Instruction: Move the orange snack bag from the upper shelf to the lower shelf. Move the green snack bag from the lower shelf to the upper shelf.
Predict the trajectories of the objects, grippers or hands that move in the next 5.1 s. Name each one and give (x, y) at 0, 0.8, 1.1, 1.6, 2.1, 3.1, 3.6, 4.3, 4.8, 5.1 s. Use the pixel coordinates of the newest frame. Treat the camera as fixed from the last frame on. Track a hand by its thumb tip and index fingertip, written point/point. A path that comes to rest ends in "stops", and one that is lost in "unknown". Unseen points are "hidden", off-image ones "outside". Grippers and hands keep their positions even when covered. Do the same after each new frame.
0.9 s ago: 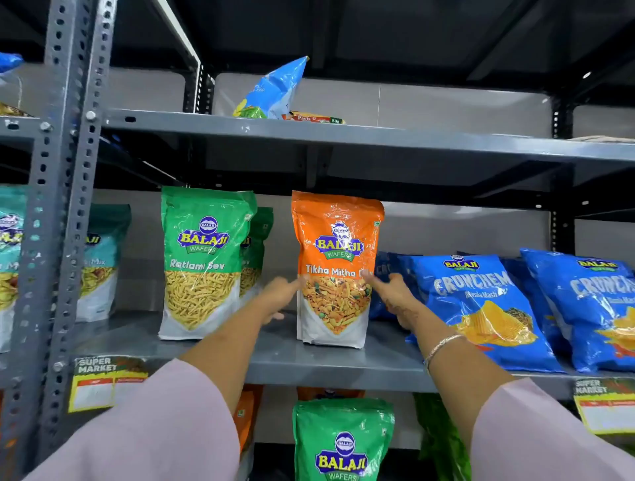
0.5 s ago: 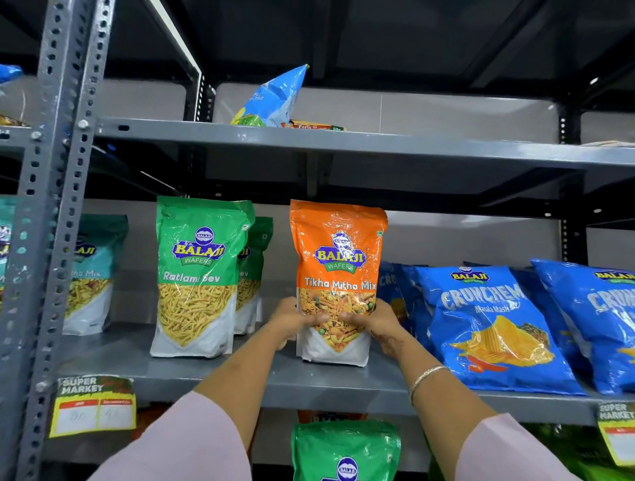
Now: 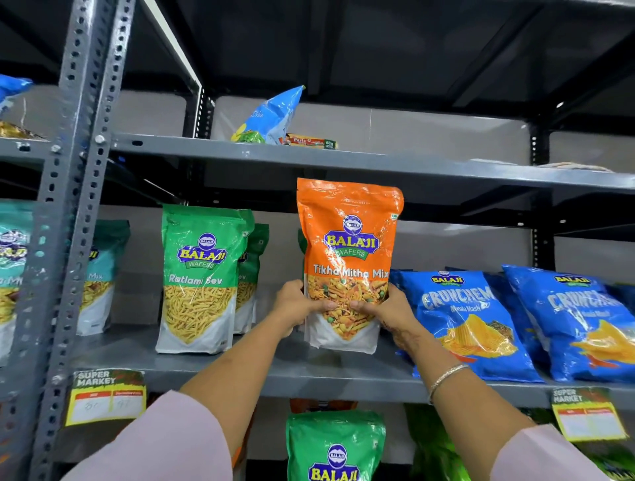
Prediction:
orange Balaji Tikha Mitha Mix snack bag: (347, 265) (457, 351) (459, 465) outside outside stops
green Balaji Ratlami Sev snack bag: (335, 464) (335, 464) (335, 464) (335, 464) (335, 464) outside outside (311, 385) (334, 252) (330, 272)
left hand: (339, 305)/(321, 294) (458, 436)/(416, 401) outside outside outside outside outside outside/(281, 455) (320, 305)/(299, 308) (321, 314)/(305, 310)
right hand: (346, 306)/(363, 287) (474, 438)/(487, 391) outside outside outside outside outside outside/(328, 446) (338, 320)/(345, 303) (333, 320)/(337, 306)

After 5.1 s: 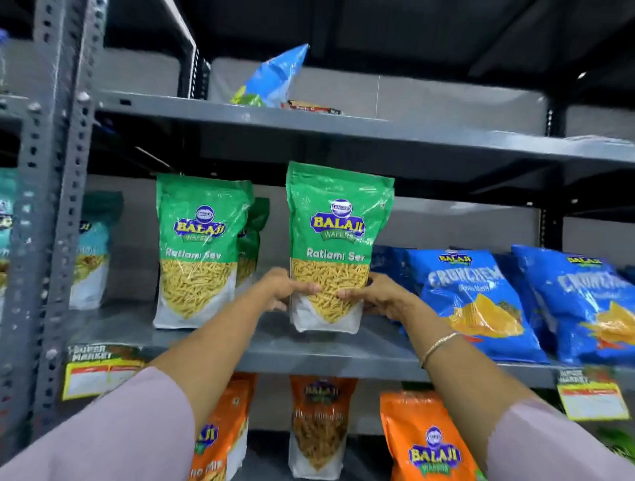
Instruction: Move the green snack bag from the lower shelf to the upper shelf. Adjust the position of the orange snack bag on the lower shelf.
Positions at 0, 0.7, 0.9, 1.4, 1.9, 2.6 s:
orange Balaji Tikha Mitha Mix snack bag: (432, 451) (432, 451) (432, 451) (432, 451) (428, 465) (385, 450)
green Balaji Ratlami Sev snack bag: (334, 248) (331, 259) (331, 258) (330, 277) stops
left hand: (325, 291)/(308, 287) (322, 299)/(297, 290) (317, 301)/(282, 280) (390, 440)/(374, 412) outside outside/(360, 480)
right hand: (337, 297)/(341, 283) (335, 302)/(341, 298) (349, 300)/(374, 285) (471, 397)/(501, 405) outside outside/(403, 472)

